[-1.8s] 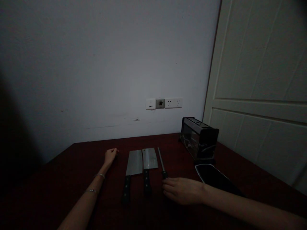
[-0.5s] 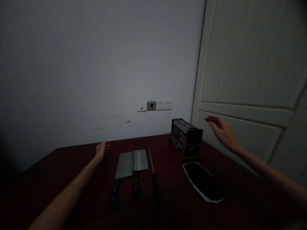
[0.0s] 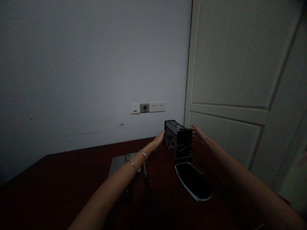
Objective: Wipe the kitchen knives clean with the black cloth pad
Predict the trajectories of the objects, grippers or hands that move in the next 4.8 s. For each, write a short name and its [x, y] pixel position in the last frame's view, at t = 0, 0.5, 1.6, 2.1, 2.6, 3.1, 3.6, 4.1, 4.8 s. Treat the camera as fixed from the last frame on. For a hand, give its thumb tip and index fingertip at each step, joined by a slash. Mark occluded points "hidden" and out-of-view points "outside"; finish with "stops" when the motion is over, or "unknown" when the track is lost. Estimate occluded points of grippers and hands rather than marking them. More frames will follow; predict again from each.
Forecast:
black and steel knife holder: [178, 141] [179, 140] [122, 132] [68, 159] [62, 173] [60, 176] [65, 173] [67, 171] [65, 170]
right hand: [191, 127]/[188, 130] [186, 127]/[181, 131] [134, 118]/[127, 120] [84, 141]/[74, 142] [77, 150]/[68, 153] [75, 154]/[65, 160] [76, 155]/[67, 159] [92, 152]/[91, 151] [143, 178]/[150, 181]

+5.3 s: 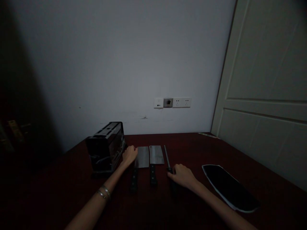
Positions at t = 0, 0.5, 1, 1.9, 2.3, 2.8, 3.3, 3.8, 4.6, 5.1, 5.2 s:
steel cleaver with black handle: [141, 161] [141, 161] [141, 161] [141, 161] [142, 161] [143, 162] [143, 163] [138, 167] stops
black cloth pad with white edge: [229, 187] [229, 187] [229, 187] [229, 187] [229, 187] [229, 187] [229, 187] [227, 186] [195, 157] [145, 182] [128, 195]
left hand: [136, 148]/[135, 150] [135, 150]/[133, 154] [136, 161]/[134, 167] [140, 175]/[136, 179] [141, 175]/[136, 179] [141, 175]/[136, 178] [144, 174]/[135, 179] [163, 177]/[158, 185] [174, 195]/[164, 166] [125, 178]/[129, 177] [111, 176]/[115, 174]
right hand: [169, 172]/[174, 176] [173, 172]/[177, 177] [174, 172]/[180, 177] [151, 172]/[156, 175] [153, 173]/[157, 175] [153, 173]/[159, 175] [153, 174]/[162, 178] [217, 164]/[212, 161] [197, 148]/[197, 149] [163, 172]/[158, 159] [150, 187]/[146, 171]

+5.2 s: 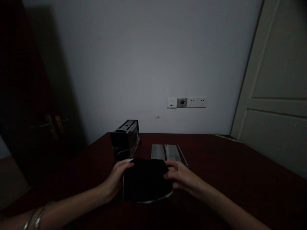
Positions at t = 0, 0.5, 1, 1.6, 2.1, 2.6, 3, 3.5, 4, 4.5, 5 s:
steel cleaver with black handle: [158, 153] [158, 153] [158, 153] [158, 153] [158, 153] [158, 153] [158, 153] [158, 153] [158, 153] [158, 153] [151, 159]
black cloth pad with white edge: [148, 180] [113, 198] [112, 185] [109, 185] stops
left hand: [132, 164]/[134, 163] [109, 185]/[114, 171] [119, 190]/[120, 174] [164, 157]/[168, 161] [204, 218]/[203, 212] [207, 222]/[211, 215] [207, 220]/[211, 215] unknown
right hand: [166, 177]/[161, 164] [147, 187]/[144, 177] [175, 168]/[172, 165] [202, 153]/[200, 151] [197, 153]/[196, 151] [198, 154]/[196, 151] [198, 154]/[196, 151] [198, 154]/[196, 151] [201, 150]/[199, 147] [157, 158]/[162, 161] [148, 160]/[153, 162]

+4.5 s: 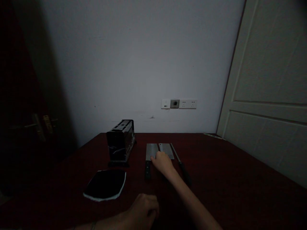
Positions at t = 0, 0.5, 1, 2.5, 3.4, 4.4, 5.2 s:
steel cleaver with black handle: [151, 155] [150, 154] [150, 153] [161, 130] [165, 135] [166, 138] [169, 139]
black cloth pad with white edge: [106, 185] [106, 185] [106, 185] [106, 185] [106, 185] [108, 185] [139, 171]
left hand: [151, 212]/[156, 222] [151, 212]/[155, 222] [152, 212]/[155, 221] [151, 215]/[156, 223] [125, 195]/[133, 195] [118, 197]/[127, 181] [140, 166]/[145, 163]
right hand: [152, 156]/[156, 158] [144, 158]/[148, 160] [146, 159]/[149, 160] [164, 133]/[164, 141] [169, 139]/[168, 145] [171, 141]/[171, 147] [173, 142]/[173, 148]

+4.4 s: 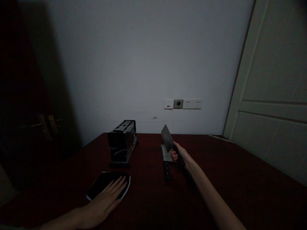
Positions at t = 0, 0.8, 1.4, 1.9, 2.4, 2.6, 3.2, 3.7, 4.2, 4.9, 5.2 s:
black cloth pad with white edge: [108, 187] [140, 174] [151, 136] [162, 134] [170, 131] [169, 133] [166, 132] [166, 133] [168, 137] [171, 141] [171, 141]
left hand: [118, 200]/[127, 183] [141, 169]/[146, 165] [148, 126]/[150, 123] [170, 127]/[171, 121] [172, 130]/[175, 129] [173, 134]/[176, 129] [172, 133]/[172, 125] [171, 135]/[171, 127] [173, 139]/[174, 131] [177, 146]/[177, 135] [177, 146]/[177, 135]
right hand: [174, 143]/[173, 149] [176, 144]/[175, 151] [177, 146]/[177, 152] [177, 146]/[176, 153] [179, 145]/[179, 151] [179, 145]/[180, 150] [177, 145]/[176, 152] [176, 145]/[176, 152] [178, 146]/[178, 152] stops

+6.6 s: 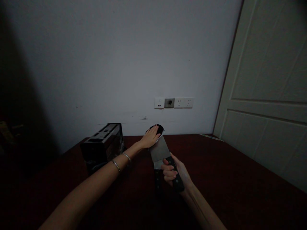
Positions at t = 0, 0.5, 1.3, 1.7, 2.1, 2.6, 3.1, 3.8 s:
steel cleaver with black handle: [161, 151] [160, 150] [159, 148] [160, 147] [157, 148] [156, 149] [157, 145] [159, 142]
black cloth pad with white edge: [154, 134] [153, 136] [142, 129] [137, 149] [139, 177] [139, 188] stops
left hand: [160, 134]/[158, 127] [157, 131]/[158, 129] [142, 120]/[143, 125] [134, 136]/[136, 140] [147, 157]/[144, 162] [139, 146]/[142, 156] [154, 145]/[156, 160] [160, 146]/[164, 159]
right hand: [169, 154]/[169, 164] [169, 154]/[169, 163] [169, 152]/[168, 164] [168, 151]/[167, 163] [164, 151]/[162, 163] [161, 151]/[159, 162] [156, 162]/[157, 162] [151, 162]/[151, 159]

